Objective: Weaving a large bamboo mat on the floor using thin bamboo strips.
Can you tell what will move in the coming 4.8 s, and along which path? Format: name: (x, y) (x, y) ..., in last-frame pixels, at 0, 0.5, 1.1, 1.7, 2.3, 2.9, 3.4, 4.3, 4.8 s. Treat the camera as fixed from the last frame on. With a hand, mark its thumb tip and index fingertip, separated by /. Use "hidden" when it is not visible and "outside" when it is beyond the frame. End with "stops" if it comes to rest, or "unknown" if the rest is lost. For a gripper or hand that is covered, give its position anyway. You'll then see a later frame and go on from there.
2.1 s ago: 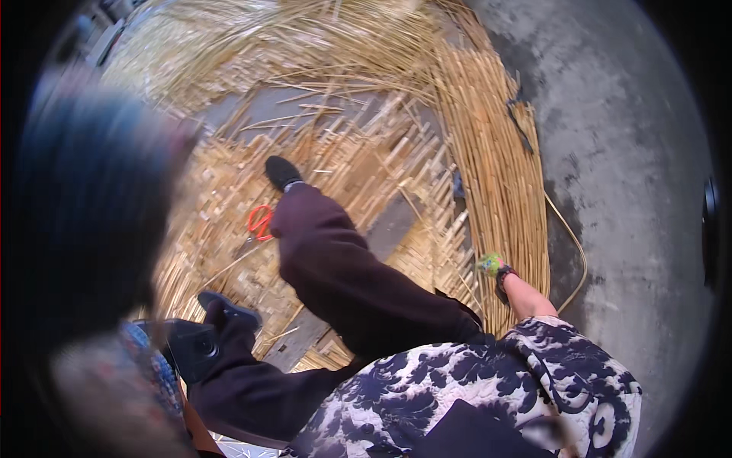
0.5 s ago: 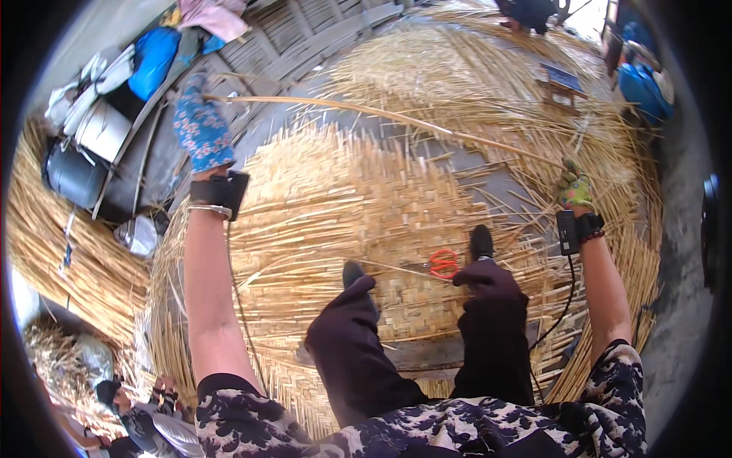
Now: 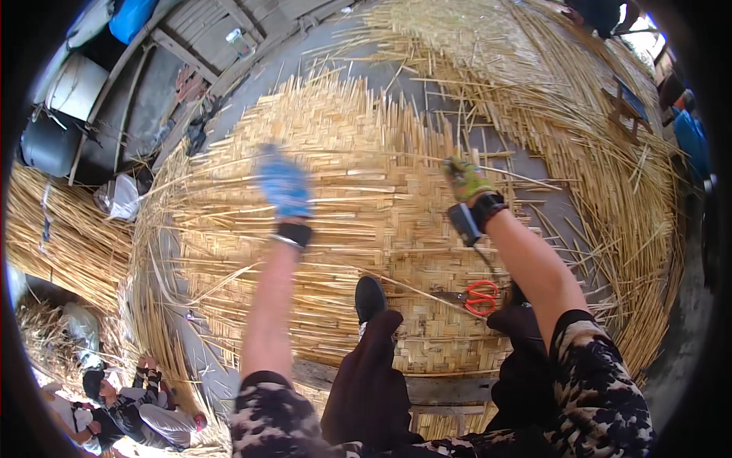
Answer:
long thin bamboo strip: (366, 155) (354, 197) (374, 236) (370, 237) (369, 235) (366, 239) (370, 243) (369, 250) (351, 244)
left hand: (271, 180)/(263, 162) (356, 196)/(360, 200) (371, 229)/(373, 230) (377, 234)/(378, 231) (381, 238)/(380, 234) (393, 245)/(391, 247) (381, 243)/(383, 245) (397, 256)/(395, 254) (351, 233)/(350, 234)
right hand: (437, 166)/(435, 165) (405, 205)/(398, 200) (399, 243)/(401, 245) (406, 244)/(401, 252) (398, 253)/(395, 254) (392, 256)/(390, 257) (397, 258)/(397, 257) (394, 265)/(391, 263) (427, 262)/(408, 263)

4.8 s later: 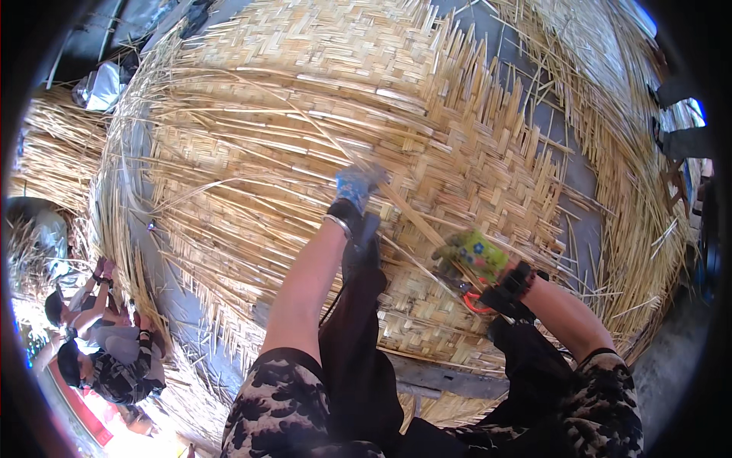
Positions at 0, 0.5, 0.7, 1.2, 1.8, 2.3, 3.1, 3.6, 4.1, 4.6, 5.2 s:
long thin bamboo strip: (383, 187) (402, 120) (413, 102) (419, 106) (398, 96) (404, 89) (422, 95) (412, 102) (430, 110) (426, 106) (425, 103)
left hand: (384, 169)/(383, 169) (363, 80)/(361, 82) (463, 124)/(470, 121) (429, 84)/(433, 89) (414, 59)/(419, 69) (429, 75)/(437, 74) (427, 100)/(417, 69) (440, 107)/(421, 63) (443, 99)/(433, 59) (484, 117)/(473, 117) (488, 107)/(476, 108)
right hand: (474, 259)/(446, 242) (518, 206)/(508, 208) (497, 156)/(486, 142) (491, 104)/(489, 98) (469, 87)/(466, 89) (469, 95)/(462, 79) (484, 110)/(483, 102) (473, 127)/(474, 119) (478, 130)/(480, 127) (514, 120)/(511, 115) (493, 116)/(497, 113)

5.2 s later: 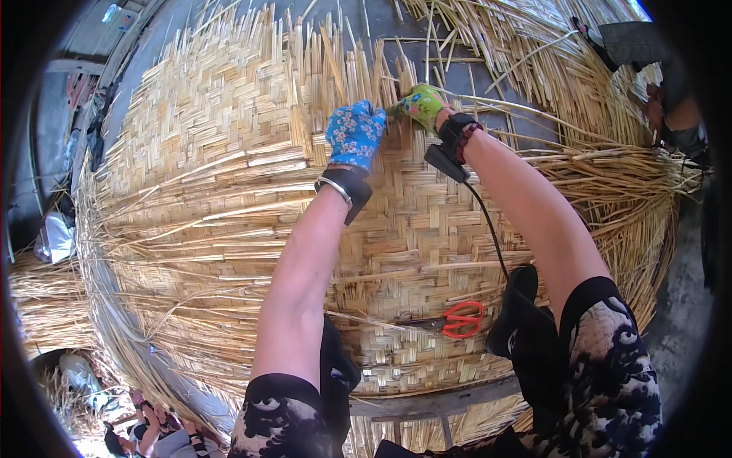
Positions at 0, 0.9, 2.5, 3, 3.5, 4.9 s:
left hand: (380, 112)/(368, 120) (386, 127)/(388, 117) (425, 141)/(419, 108) (424, 233)/(418, 210) (319, 347)/(299, 341) (531, 441)/(528, 436)
right hand: (399, 113)/(404, 105) (438, 178)/(445, 164) (442, 104)/(449, 82) (493, 122)/(490, 110) (529, 397)/(529, 395) (527, 401)/(522, 395)

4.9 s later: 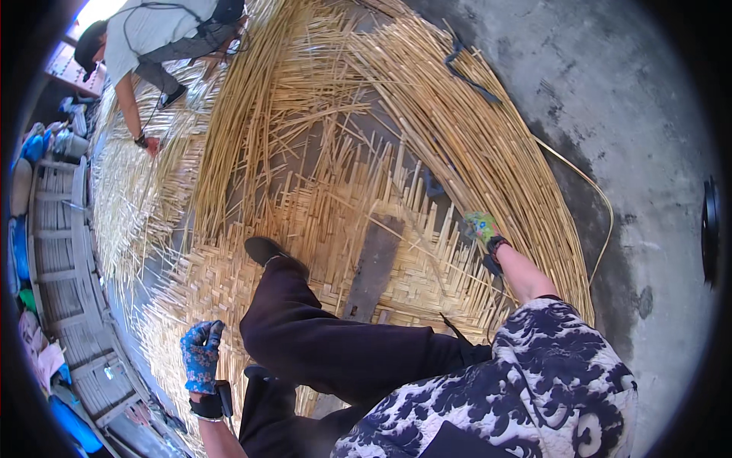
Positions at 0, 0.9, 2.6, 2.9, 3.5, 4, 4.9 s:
long wide bamboo strip: hidden (449, 191) (183, 179) (175, 178) (174, 244) (144, 317) (122, 333)
left hand: (217, 330)/(215, 330) (212, 356)/(211, 362) (300, 224)/(305, 218) (300, 252)/(304, 243) (256, 292)/(263, 285) (205, 319)/(218, 314) (208, 361)/(211, 355)
right hand: (464, 218)/(461, 220) (472, 214)/(474, 210) (360, 260)/(353, 264) (360, 240)/(349, 245) (328, 255)/(316, 268) (313, 322)/(290, 301) (270, 360)/(264, 351)

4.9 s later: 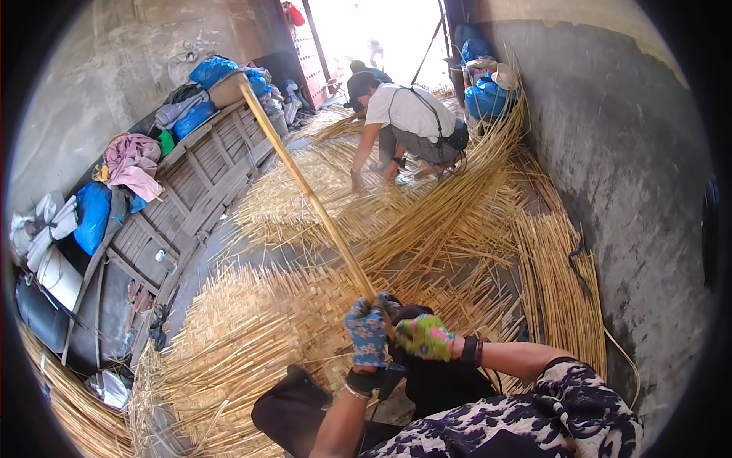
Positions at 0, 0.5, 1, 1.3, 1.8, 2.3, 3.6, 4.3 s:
long wide bamboo strip: (337, 238) (308, 278) (344, 254) (377, 232) (333, 267) (325, 236) (268, 307) (276, 307)
short bamboo strip offcut: hidden hidden (247, 315) (322, 373) stops
left hand: (381, 299)/(385, 298) (363, 305)/(368, 302) (293, 331)/(295, 328) (440, 341)/(435, 323) (249, 198)/(258, 196) (108, 362)/(111, 360) (249, 309)/(248, 308) (268, 311)/(263, 306)
right hand: (403, 336)/(400, 331) (388, 321)/(383, 321) (410, 325)/(389, 324) (373, 223)/(357, 223) (438, 362)/(414, 358) (497, 142)/(493, 135) (293, 309)/(284, 304) (293, 304)/(290, 297)

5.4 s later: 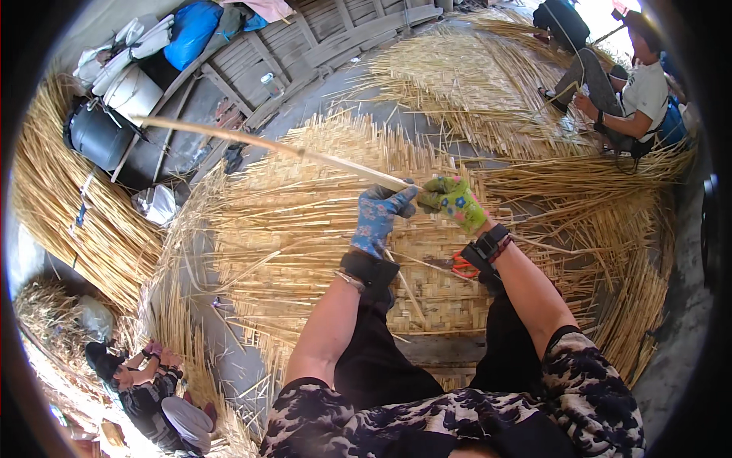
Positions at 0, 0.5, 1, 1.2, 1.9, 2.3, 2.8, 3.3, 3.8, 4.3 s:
long wide bamboo strip: (383, 180) (394, 189) (403, 194) (385, 190) (389, 161) (380, 176) (366, 191) (364, 163) (390, 155) (393, 172)
left hand: (411, 190)/(408, 184) (406, 200)/(399, 196) (397, 178)/(396, 173) (363, 168)/(363, 164) (392, 162)/(390, 158) (378, 163)/(379, 164) (386, 186)/(388, 187) (345, 167)/(351, 156) (377, 157)/(369, 139) (375, 161)/(374, 167)
right hand: (431, 187)/(423, 189) (422, 205)/(417, 208) (443, 203)/(429, 198) (453, 222)/(441, 202) (431, 166)/(425, 162) (425, 182)/(424, 181) (444, 199)/(448, 201) (452, 173)/(452, 177) (403, 156)/(400, 155) (414, 162)/(411, 162)

